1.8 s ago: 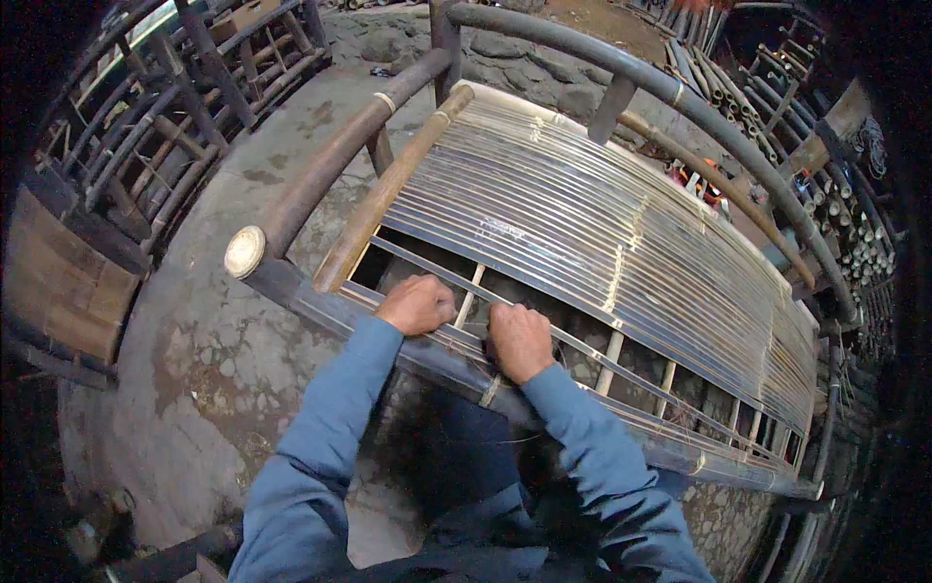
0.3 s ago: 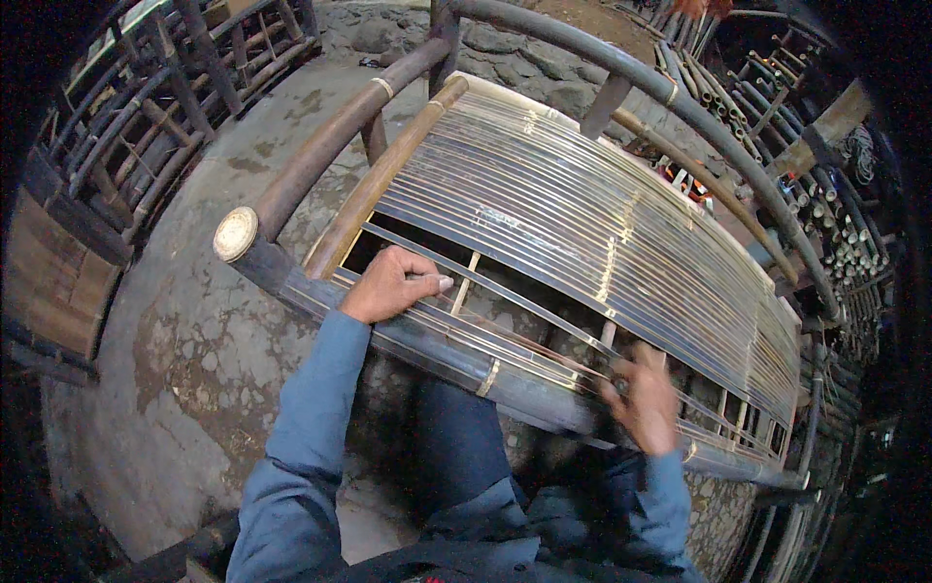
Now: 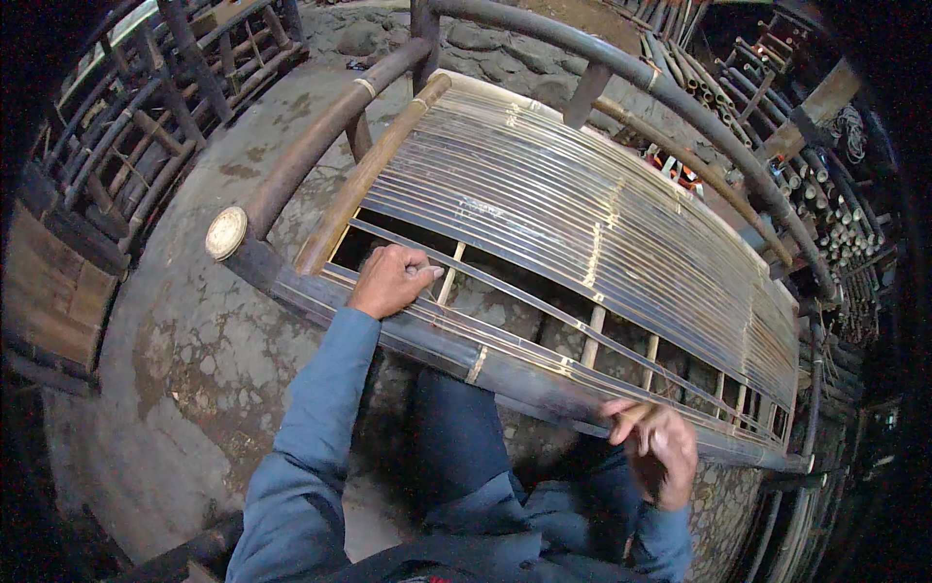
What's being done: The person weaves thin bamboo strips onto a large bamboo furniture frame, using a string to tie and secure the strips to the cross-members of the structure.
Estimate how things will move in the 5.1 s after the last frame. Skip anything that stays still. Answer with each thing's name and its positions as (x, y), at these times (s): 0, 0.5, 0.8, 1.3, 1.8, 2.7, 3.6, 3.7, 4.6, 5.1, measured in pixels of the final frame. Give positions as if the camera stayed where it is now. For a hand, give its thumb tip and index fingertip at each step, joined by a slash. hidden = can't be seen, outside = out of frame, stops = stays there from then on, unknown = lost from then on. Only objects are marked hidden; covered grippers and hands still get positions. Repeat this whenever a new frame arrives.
thin dark bamboo strip: (564, 318) (564, 318) (564, 318) (564, 318) (564, 318) (564, 318) (573, 341) (572, 337) (572, 353) (567, 354)
thin reddish string: (532, 364) (598, 385) (643, 416) (631, 445) (527, 366) (523, 362) (645, 428) (644, 420) (637, 402) (468, 293)
left hand: (436, 271)/(420, 273) (421, 402)/(411, 392) (253, 456)/(237, 423) (422, 431)/(412, 432) (364, 480)/(358, 469) (354, 540)/(353, 541) (443, 279)/(436, 258) (436, 258)/(426, 258) (427, 284)/(411, 287) (432, 286)/(443, 272)
right hand: (663, 432)/(645, 447) (720, 360)/(714, 375) (725, 385)/(722, 399) (707, 395)/(686, 388) (577, 377)/(562, 383) (629, 367)/(600, 376) (802, 436)/(786, 450) (791, 425)/(773, 441) (702, 390)/(698, 359) (483, 288)/(484, 286)

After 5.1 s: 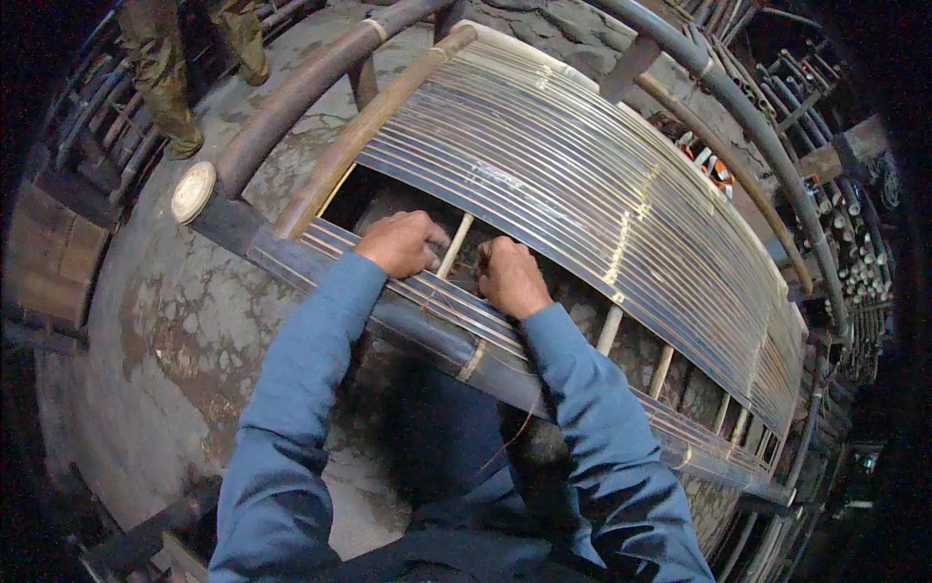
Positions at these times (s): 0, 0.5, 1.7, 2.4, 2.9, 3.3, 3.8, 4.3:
thin reddish string: (469, 271) (461, 257) (572, 435) (593, 455) (488, 424) (509, 478) (514, 422) (498, 426)
left hand: (429, 260)/(443, 244) (436, 252)/(440, 250) (527, 407)/(535, 367) (483, 321)/(475, 321) (528, 504)/(533, 498) outside/(535, 574) (495, 403)/(463, 388) (432, 236)/(444, 184)
right hand: (486, 268)/(488, 265) (486, 260)/(464, 240) (621, 513)/(614, 507) outside (721, 533)/(722, 530) (485, 368)/(470, 380) (607, 472)/(570, 477) (534, 512)/(521, 510)

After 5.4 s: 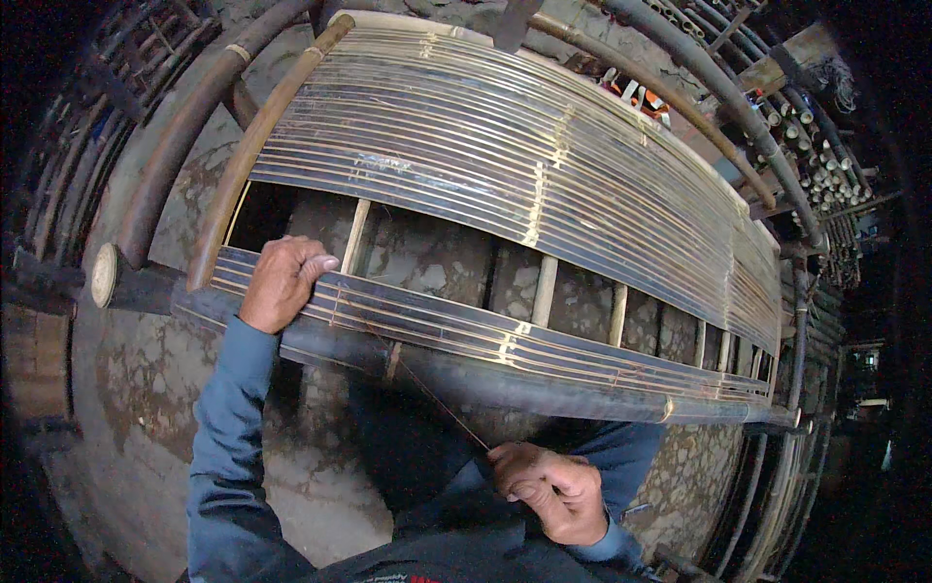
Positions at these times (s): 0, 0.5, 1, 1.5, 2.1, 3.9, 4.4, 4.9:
thin reddish string: (451, 414) (552, 391) (367, 275) (347, 274) (538, 374) (590, 480) (457, 419) (521, 363)
left hand: (337, 263)/(319, 268) (324, 256)/(313, 259) (350, 263)/(354, 248) (335, 250)/(339, 250) (347, 262)/(349, 258) (467, 392)/(456, 387) (559, 565)/(565, 552) (341, 237)/(323, 189)
right hand: (517, 488)/(509, 492) (671, 403)/(649, 404) (370, 260)/(364, 258) (378, 277)/(369, 274) (806, 485)/(810, 469) unknown

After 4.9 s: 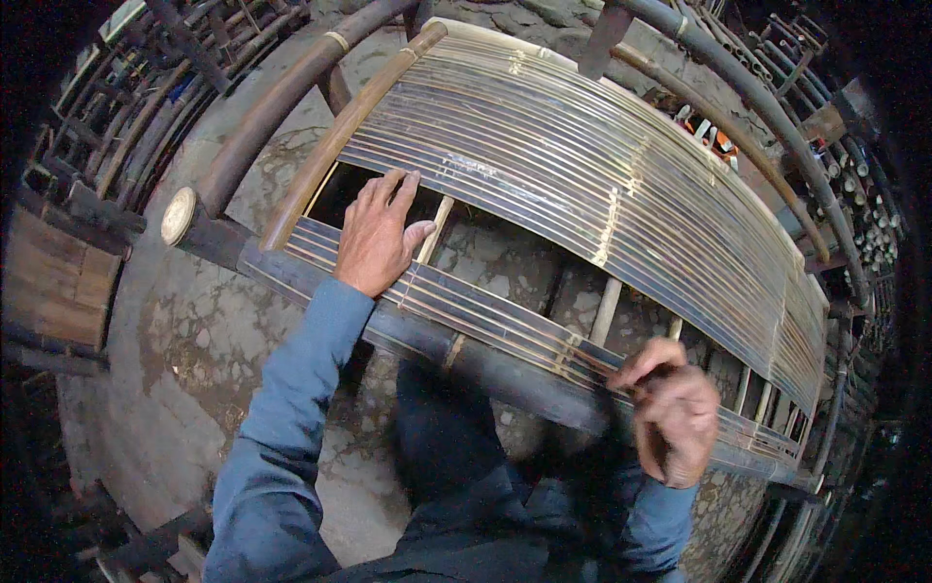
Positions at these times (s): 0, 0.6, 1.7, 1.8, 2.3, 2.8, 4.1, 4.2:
thin dark bamboo strip: (599, 261) (590, 301) stops
thin reddish string: (582, 360) (491, 230) (522, 265) (517, 294) (425, 412) (331, 280) (451, 288) (451, 288)
thin reddish string: (665, 402) (665, 402) (665, 402) (665, 402) (665, 402) (665, 402) (684, 506) (683, 512)
left hand: (424, 226)/(415, 178) (414, 230)/(405, 216) (424, 211)/(407, 217) (400, 185)/(383, 197) (415, 447)/(418, 425) (219, 484)/(217, 476) (679, 498)/(660, 484) (681, 501)/(658, 491)
right hand: (667, 401)/(649, 410) (508, 244)/(503, 229) (609, 329)/(629, 329) (707, 448)/(713, 454) (402, 481)/(391, 469) (604, 464)/(609, 444) (712, 540)/(699, 540) (708, 545)/(695, 545)

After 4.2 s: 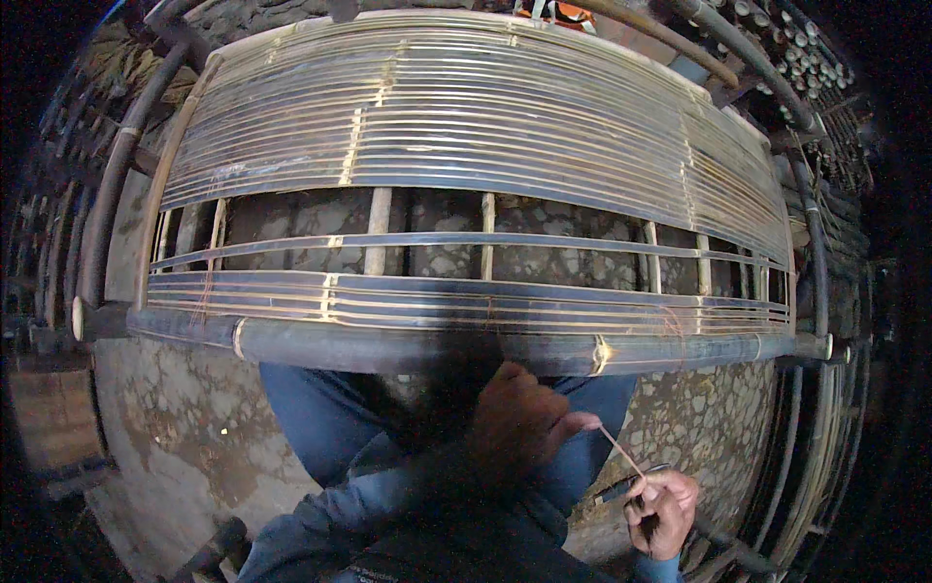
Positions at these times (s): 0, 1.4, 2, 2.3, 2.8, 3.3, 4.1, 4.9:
thin reddish string: (612, 440) (493, 284) (513, 311) (643, 336) (551, 367) (501, 302) (619, 399) (763, 420)
left hand: (588, 433)/(554, 424) (474, 263)/(469, 268) (495, 311)/(491, 307) (475, 265)/(468, 269) (486, 271)/(478, 268) (485, 271)/(482, 267) (476, 278)/(483, 252) (512, 243)/(497, 223)
right hand: (658, 484)/(640, 484) (507, 263)/(514, 261) (534, 338)/(534, 318) (808, 449)/(821, 433) (637, 565)/(646, 549) (508, 321)/(521, 323) (743, 496)/(724, 493) (840, 460)/(846, 436)

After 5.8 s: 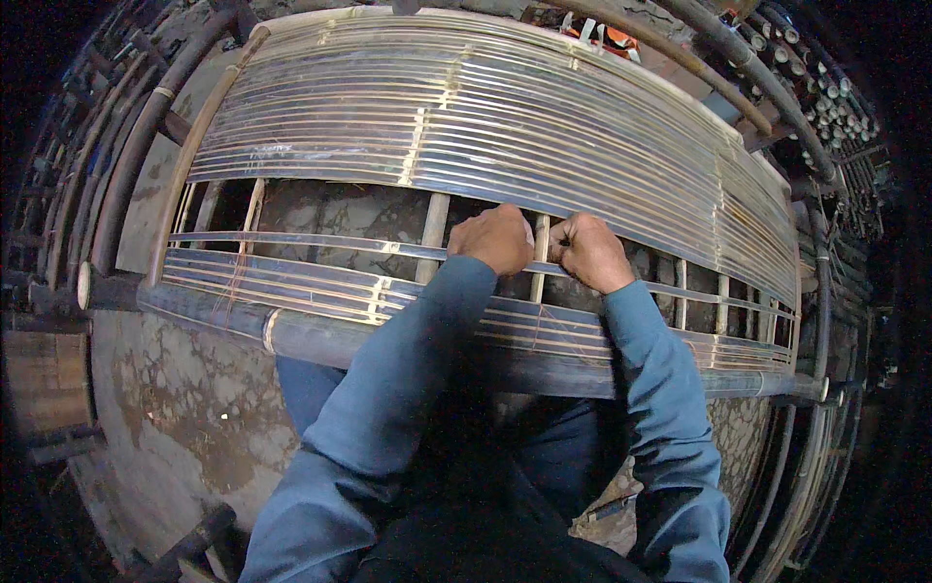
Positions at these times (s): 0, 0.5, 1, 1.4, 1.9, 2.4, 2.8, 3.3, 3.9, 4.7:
thin reddish string: (542, 255) (549, 258) (645, 348) (594, 315) (433, 511) (539, 409) stops
thin reddish string: (691, 353) (691, 353) (691, 353) (691, 353) (691, 353) (691, 353) (720, 415) (733, 404) (632, 347) (720, 358)
left hand: (523, 249)/(522, 243) (545, 241)/(547, 238) (528, 230)/(531, 229) (544, 290)/(567, 249) (169, 416)/(169, 386) (85, 345)/(85, 342) (157, 212)/(170, 195) (602, 370)/(614, 345) (645, 334)/(628, 320) (672, 331)/(658, 329)
right hand: (556, 255)/(552, 252) (556, 270)/(550, 264) (766, 518)/(758, 517) (638, 448)/(633, 448) (370, 463)/(374, 435) (661, 436)/(674, 427) (734, 470)/(724, 475) (790, 465)/(785, 462) (688, 465)/(688, 469) (721, 356)/(721, 359)

